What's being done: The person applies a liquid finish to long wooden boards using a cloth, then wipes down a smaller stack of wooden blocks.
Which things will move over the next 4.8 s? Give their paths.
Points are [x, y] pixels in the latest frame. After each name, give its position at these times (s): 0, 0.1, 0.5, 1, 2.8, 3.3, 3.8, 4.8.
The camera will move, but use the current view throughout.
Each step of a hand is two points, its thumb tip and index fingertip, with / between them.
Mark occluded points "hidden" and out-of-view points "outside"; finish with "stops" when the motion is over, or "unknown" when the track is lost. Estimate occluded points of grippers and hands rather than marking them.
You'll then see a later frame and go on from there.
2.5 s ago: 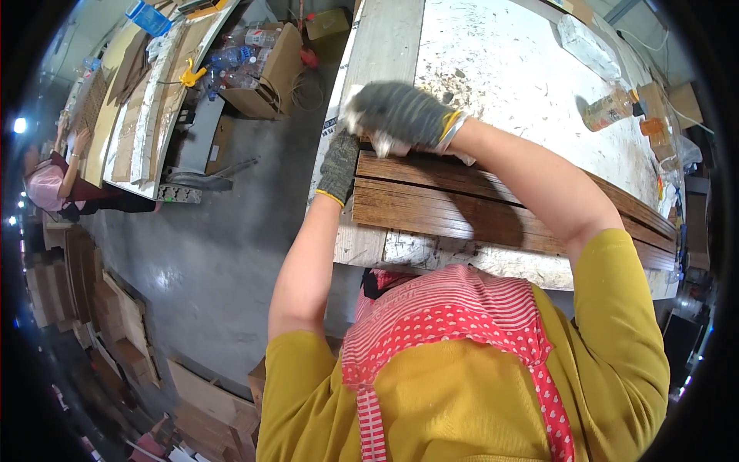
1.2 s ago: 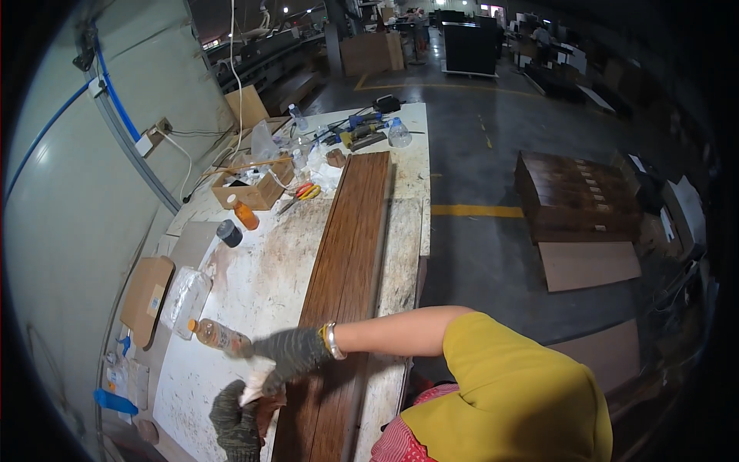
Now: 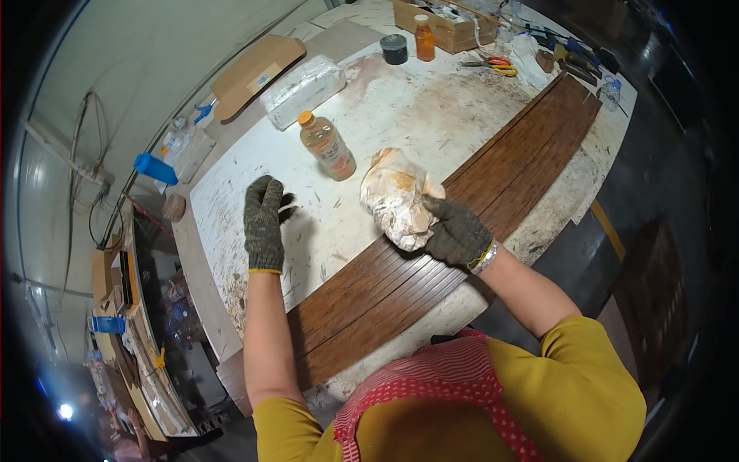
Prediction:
stained white cloth: [398, 199] [409, 189] [408, 198] [399, 224] [294, 256] [209, 369] [208, 315] [212, 364]
clear plastic bottle with orange cap: [328, 147] [328, 147] [313, 146] [342, 230] [323, 151] stops
stack of long brown wooden boards: [445, 237] [445, 237] [445, 237] [445, 237] [445, 237] [382, 284] [359, 279] [372, 293]
left hand: [283, 185]/[277, 178] [300, 177]/[273, 168] [318, 146]/[303, 132] [321, 248]/[319, 209] [204, 369]/[202, 354] [247, 339]/[241, 328] [245, 350]/[235, 338] [253, 341]/[244, 330]
right hand: [420, 200]/[392, 194] [432, 194]/[406, 188] [427, 198]/[407, 196] [402, 237]/[386, 228] [307, 264]/[307, 249] [231, 372]/[222, 364] [217, 328]/[222, 321] [221, 373]/[223, 369]

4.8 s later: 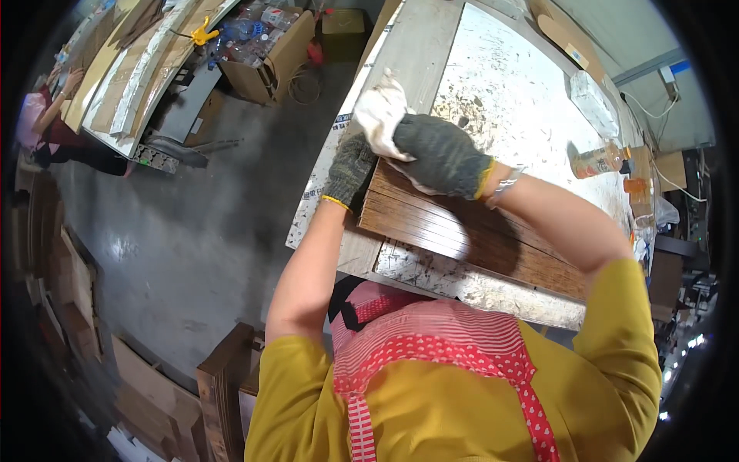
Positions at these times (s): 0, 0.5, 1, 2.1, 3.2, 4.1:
stained white cloth: [382, 118] [338, 107] [342, 154] [366, 167] [540, 189] [583, 259]
clear plastic bottle with orange cap: [598, 161] [598, 161] [598, 161] [598, 161] [598, 161] [573, 138]
stack of long brown wooden boards: [508, 240] [507, 238] [508, 238] [507, 226] [492, 227] [492, 227]
left hand: [369, 143]/[367, 123] [370, 139]/[367, 124] [340, 131]/[374, 122] [378, 161]/[374, 136] [547, 168]/[540, 154] [578, 152]/[579, 122]
right hand: [380, 139]/[378, 138] [369, 133]/[355, 122] [401, 191]/[380, 175] [395, 189]/[381, 170] [563, 227]/[565, 210] [588, 265]/[583, 249]

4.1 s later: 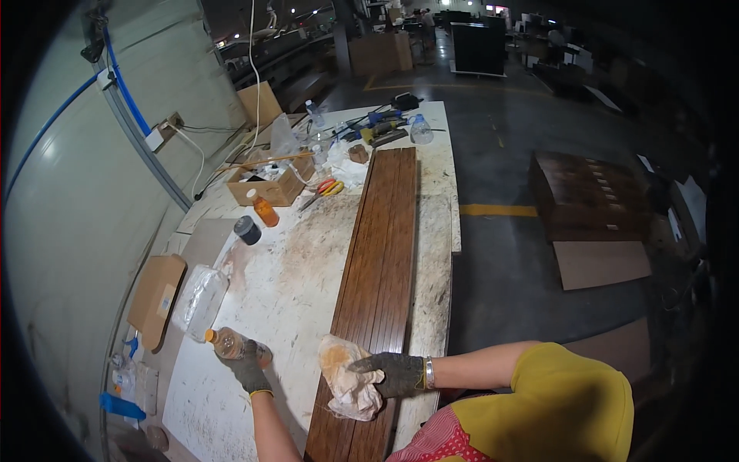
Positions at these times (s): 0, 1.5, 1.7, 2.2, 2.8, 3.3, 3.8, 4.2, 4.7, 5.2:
stained white cloth: [348, 377] [316, 435] [313, 429] [312, 432] [359, 363] [286, 457] outside outside outside outside
clear plastic bottle with orange cap: [238, 348] [270, 459] [270, 454] [287, 454] [229, 387] [231, 377] stops
left hand: [249, 341]/[221, 339] outside/[245, 451] outside/[244, 447] outside/[260, 441] [240, 395]/[216, 391] outside outside outside outside outside
right hand: [353, 368]/[337, 376] [313, 424]/[306, 430] [318, 435]/[305, 430] [314, 417]/[295, 419] [373, 385]/[356, 350] [299, 452]/[280, 442] outside outside outside outside

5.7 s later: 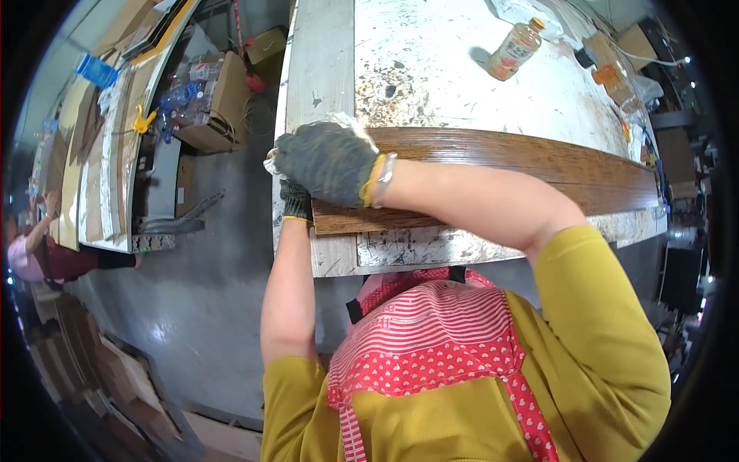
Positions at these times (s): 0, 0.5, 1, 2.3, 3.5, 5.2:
stained white cloth: [312, 136] [318, 163] [454, 111] [312, 222] [321, 207] [348, 84]
stack of long brown wooden boards: [491, 173] [491, 173] [455, 168] [509, 158] [515, 155] [502, 153]
left hand: [315, 146]/[313, 133] [309, 143]/[317, 135] [324, 141]/[333, 122] [445, 140]/[432, 119] [449, 135]/[436, 114] [470, 155]/[440, 114]
right hand: [306, 170]/[305, 163] [333, 170]/[318, 164] [450, 88]/[444, 87] [316, 211]/[314, 204] [321, 182]/[314, 184] [337, 77]/[335, 73]

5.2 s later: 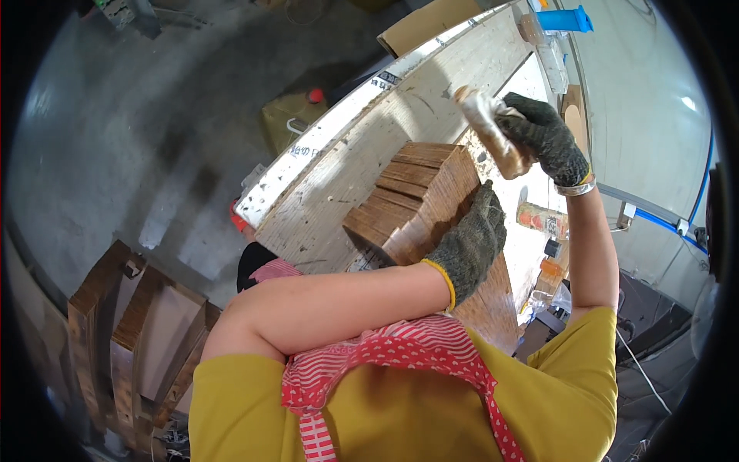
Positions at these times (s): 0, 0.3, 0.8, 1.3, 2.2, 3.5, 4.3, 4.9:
stained white cloth: [493, 131] [382, 140] [403, 170] [390, 160] [393, 166] [496, 194] [493, 191] [367, 231]
stack of long brown wooden boards: [468, 260] [467, 262] [467, 263] [466, 262] [467, 265] [470, 247] [468, 248] [475, 277]
left hand: [487, 266]/[500, 221] [482, 264]/[495, 223] [487, 263]/[496, 220] [485, 256]/[493, 220] [479, 250]/[491, 220] [402, 266]/[370, 189] [396, 284]/[384, 235] [468, 253]/[481, 217]
right hand: [503, 122]/[492, 107] [408, 124]/[392, 115] [435, 151]/[419, 148] [409, 160]/[395, 150] [418, 160]/[395, 144] [508, 193]/[502, 177] [492, 198]/[499, 180] [395, 217]/[377, 200]

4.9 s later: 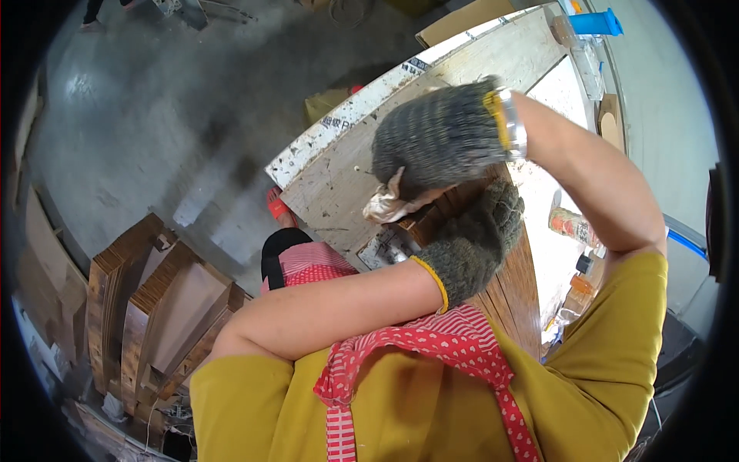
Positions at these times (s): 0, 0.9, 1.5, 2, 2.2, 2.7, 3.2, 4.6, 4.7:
stained white cloth: [390, 204] [395, 199] [498, 96] [531, 147] [513, 161] [511, 160] [508, 158] [514, 99] [430, 117]
stack of long brown wooden boards: [499, 271] [505, 274] [494, 249] [496, 239] [497, 240] [496, 243] [490, 243] [489, 242] [492, 255]
left hand: [493, 246]/[509, 210] [484, 238]/[499, 215] [473, 263]/[491, 235] [397, 210]/[433, 193] [404, 206]/[437, 193] [399, 177]/[422, 153] [413, 192]/[446, 194] [514, 263]/[528, 225] [509, 257]/[527, 209]
right hand: [418, 192]/[403, 176] [419, 195]/[392, 183] [508, 95]/[496, 70] [540, 146]/[539, 131] [521, 165]/[521, 147] [515, 168]/[518, 147] [510, 167]/[514, 147] [507, 115]/[503, 80] [453, 137]/[428, 104]

